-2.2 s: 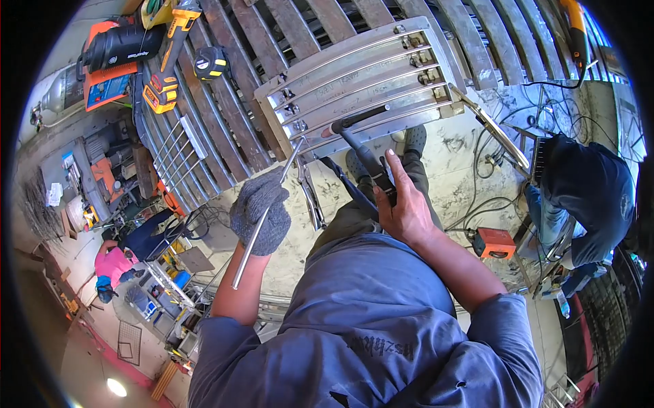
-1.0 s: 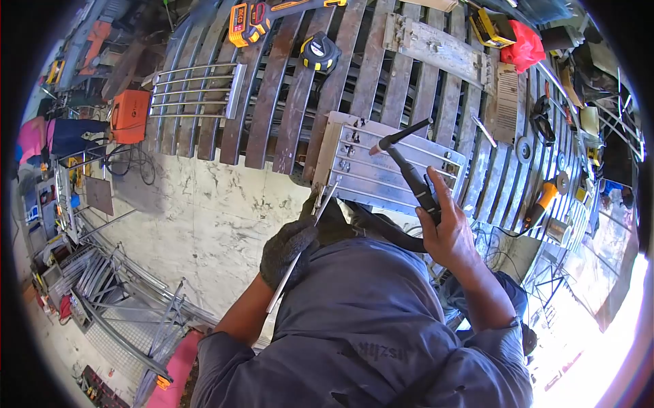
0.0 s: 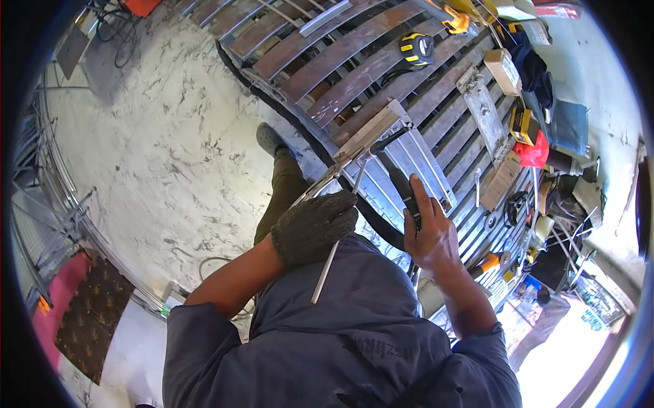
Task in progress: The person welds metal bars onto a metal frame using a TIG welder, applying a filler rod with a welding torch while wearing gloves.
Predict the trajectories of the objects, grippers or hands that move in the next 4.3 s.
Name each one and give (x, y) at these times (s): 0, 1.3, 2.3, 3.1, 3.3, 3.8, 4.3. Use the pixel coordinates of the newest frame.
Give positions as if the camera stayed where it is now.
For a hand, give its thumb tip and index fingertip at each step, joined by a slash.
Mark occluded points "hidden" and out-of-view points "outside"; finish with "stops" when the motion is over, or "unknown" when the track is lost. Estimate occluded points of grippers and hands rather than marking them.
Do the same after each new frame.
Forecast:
black TIG welding torch: (396, 176) (387, 181) (420, 180) (458, 204) (464, 223) (468, 294) (459, 291)
long steel rod: (339, 233) (339, 235) (334, 232) (365, 215) (364, 218) (453, 263) (418, 329)
left hand: (341, 235)/(355, 215) (338, 238)/(350, 221) (332, 235)/(348, 219) (343, 217)/(366, 210) (343, 215)/(361, 208) (419, 222)/(413, 212) (384, 285)/(377, 277)
right hand: (410, 214)/(418, 175) (399, 219)/(404, 183) (424, 219)/(445, 188) (439, 237)/(473, 217) (441, 255)/(478, 237) (447, 299)/(472, 303) (438, 297)/(461, 298)

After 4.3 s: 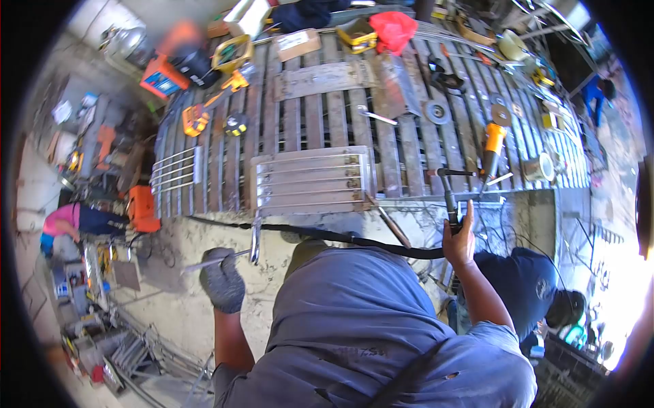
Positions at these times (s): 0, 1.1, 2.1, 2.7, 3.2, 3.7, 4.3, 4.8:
black TIG welding torch: (451, 199) (425, 170) stops
long steel rod: (217, 261) (261, 216) (283, 143) stops
left hand: (228, 255)/(227, 253) (257, 224)/(254, 221) (308, 88)/(307, 81) (305, 80)/(301, 77) (297, 206)/(292, 205) (309, 268)/(307, 256) (302, 285)/(303, 273) (253, 249)/(254, 240)
right hand: (448, 224)/(473, 201) (421, 187)/(443, 165) (241, 407)/(556, 229) (435, 322)/(485, 276) (380, 246)/(387, 226) (327, 274)/(327, 262) (315, 273)/(314, 268) (270, 249)/(272, 243)

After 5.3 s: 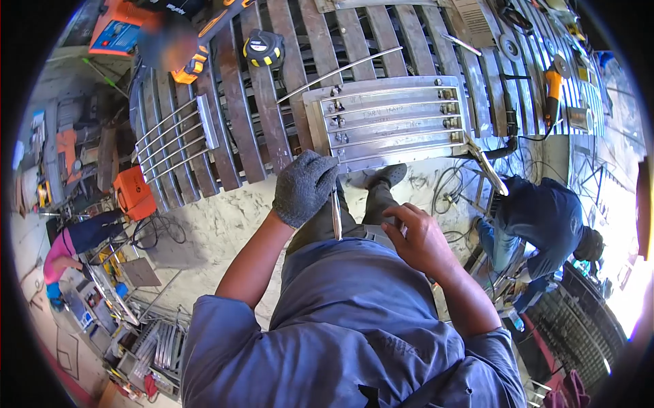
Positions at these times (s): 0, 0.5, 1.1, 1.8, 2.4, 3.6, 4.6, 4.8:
black TIG welding torch: (510, 110) (510, 110) (510, 110) (510, 110) (510, 110) (510, 108) (548, 165) (540, 183)
long steel rod: (339, 70) (339, 70) (339, 70) (339, 70) (350, 66) (305, 279) (305, 213) (301, 207)
left hand: (335, 171)/(334, 162) (347, 164)/(347, 154) (348, 170)/(346, 153) (328, 170)/(324, 156) (314, 74)/(312, 67) (351, 301)/(347, 277) (336, 186)/(340, 177) (334, 184)/(336, 177)
right hand: (387, 228)/(389, 219) (393, 217)/(395, 204) (362, 181)/(362, 153) (358, 180)/(358, 153) (460, 201)/(466, 176) (507, 126)/(516, 118) (530, 182)/(537, 177) (523, 204)/(537, 193)

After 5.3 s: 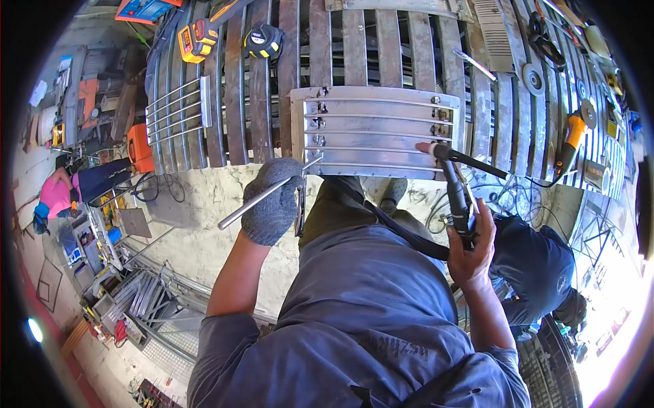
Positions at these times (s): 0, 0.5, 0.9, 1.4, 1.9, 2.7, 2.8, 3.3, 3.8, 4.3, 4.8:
black TIG welding torch: (456, 192) (421, 178) (377, 169) (356, 177) (349, 175) (345, 174) (346, 174) (357, 174) (361, 171) (351, 173) (350, 172)
long steel rod: (271, 190) (283, 189) (289, 194) (288, 197) (287, 205) (283, 209) (283, 209) (284, 206) (284, 205) (284, 212) (282, 204)
left hand: (296, 177)/(298, 169) (303, 175)/(308, 169) (304, 183)/(313, 172) (306, 179)/(313, 169) (301, 192)/(311, 173) (300, 188)/(308, 173) (303, 190)/(309, 173) (299, 190)/(308, 173) (300, 189)/(309, 173) (300, 194)/(308, 178) (299, 186)/(305, 175)
right hand: (452, 229)/(481, 202) (428, 214)/(445, 179) (390, 198)/(393, 159) (372, 204)/(370, 173) (368, 206)/(361, 173) (366, 206)/(354, 174) (367, 206)/(355, 173) (375, 203)/(376, 169) (379, 203)/(381, 167) (371, 203)/(365, 169) (371, 205)/(366, 170)

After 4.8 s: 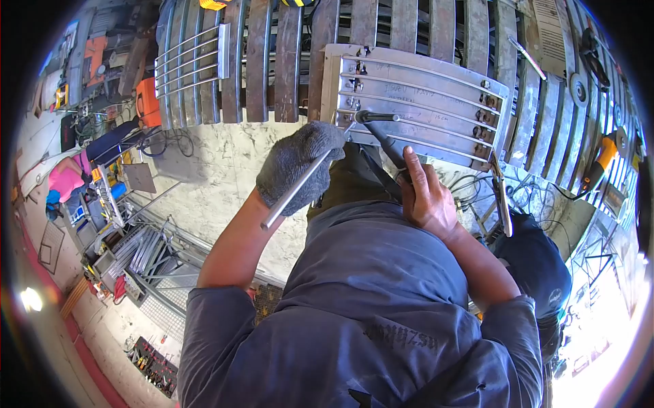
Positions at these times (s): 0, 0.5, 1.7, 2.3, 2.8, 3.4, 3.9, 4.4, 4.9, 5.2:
black TIG welding torch: (389, 146) (400, 145) (390, 146) (386, 144) (387, 144) (387, 145) (395, 148) (400, 145) (409, 149) (411, 151)
long steel rod: (309, 174) (301, 139) (305, 155) (303, 167) (301, 165) (300, 167) (301, 170) (304, 170) (307, 167) (314, 180)
left hand: (329, 154)/(339, 143) (326, 135)/(338, 128) (337, 142)/(344, 133) (326, 147)/(339, 133) (329, 145)/(339, 139) (329, 146)/(336, 134) (319, 144)/(335, 136) (321, 144)/(338, 136) (336, 149)/(351, 136) (343, 157)/(354, 144)
right hand: (404, 184)/(408, 147) (413, 183)/(422, 146) (406, 185)/(407, 146) (407, 184)/(401, 145) (412, 182)/(401, 143) (404, 180)/(399, 145) (408, 180)/(426, 143) (414, 180)/(428, 143) (418, 183)/(433, 148) (420, 185)/(433, 150)

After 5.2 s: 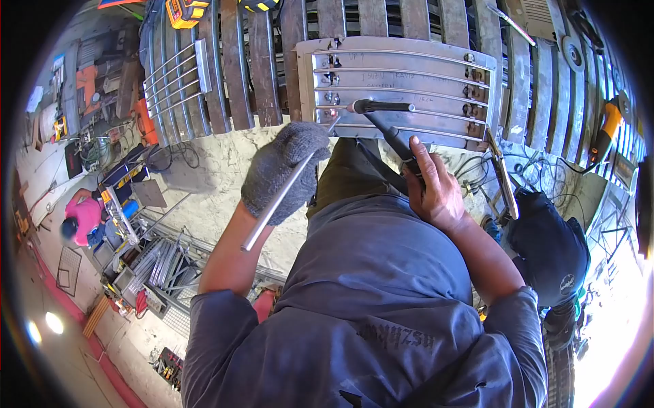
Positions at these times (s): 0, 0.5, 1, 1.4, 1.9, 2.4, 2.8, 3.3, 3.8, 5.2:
black TIG welding torch: (393, 139) (381, 136) (369, 134) (370, 133) (370, 133) (374, 135) (384, 137) (388, 134) (387, 130) (372, 137)
long steel rod: (290, 182) (324, 196) (322, 198) (321, 196) (320, 197) (321, 199) (319, 202) (305, 220) (267, 197) (287, 207)
left hand: (319, 155)/(325, 140) (334, 166)/(338, 153) (329, 171)/(334, 152) (328, 173)/(333, 149) (329, 170)/(334, 148) (328, 173)/(335, 153) (333, 170)/(334, 158) (318, 189)/(322, 174) (299, 163)/(293, 149) (311, 173)/(307, 161)
right hand: (410, 173)/(415, 135) (402, 172)/(400, 133) (393, 171)/(385, 131) (394, 171)/(387, 131) (393, 170)/(385, 134) (396, 171)/(399, 130) (403, 170)/(414, 129) (406, 169)/(414, 129) (406, 164)/(406, 123) (394, 168)/(388, 134)

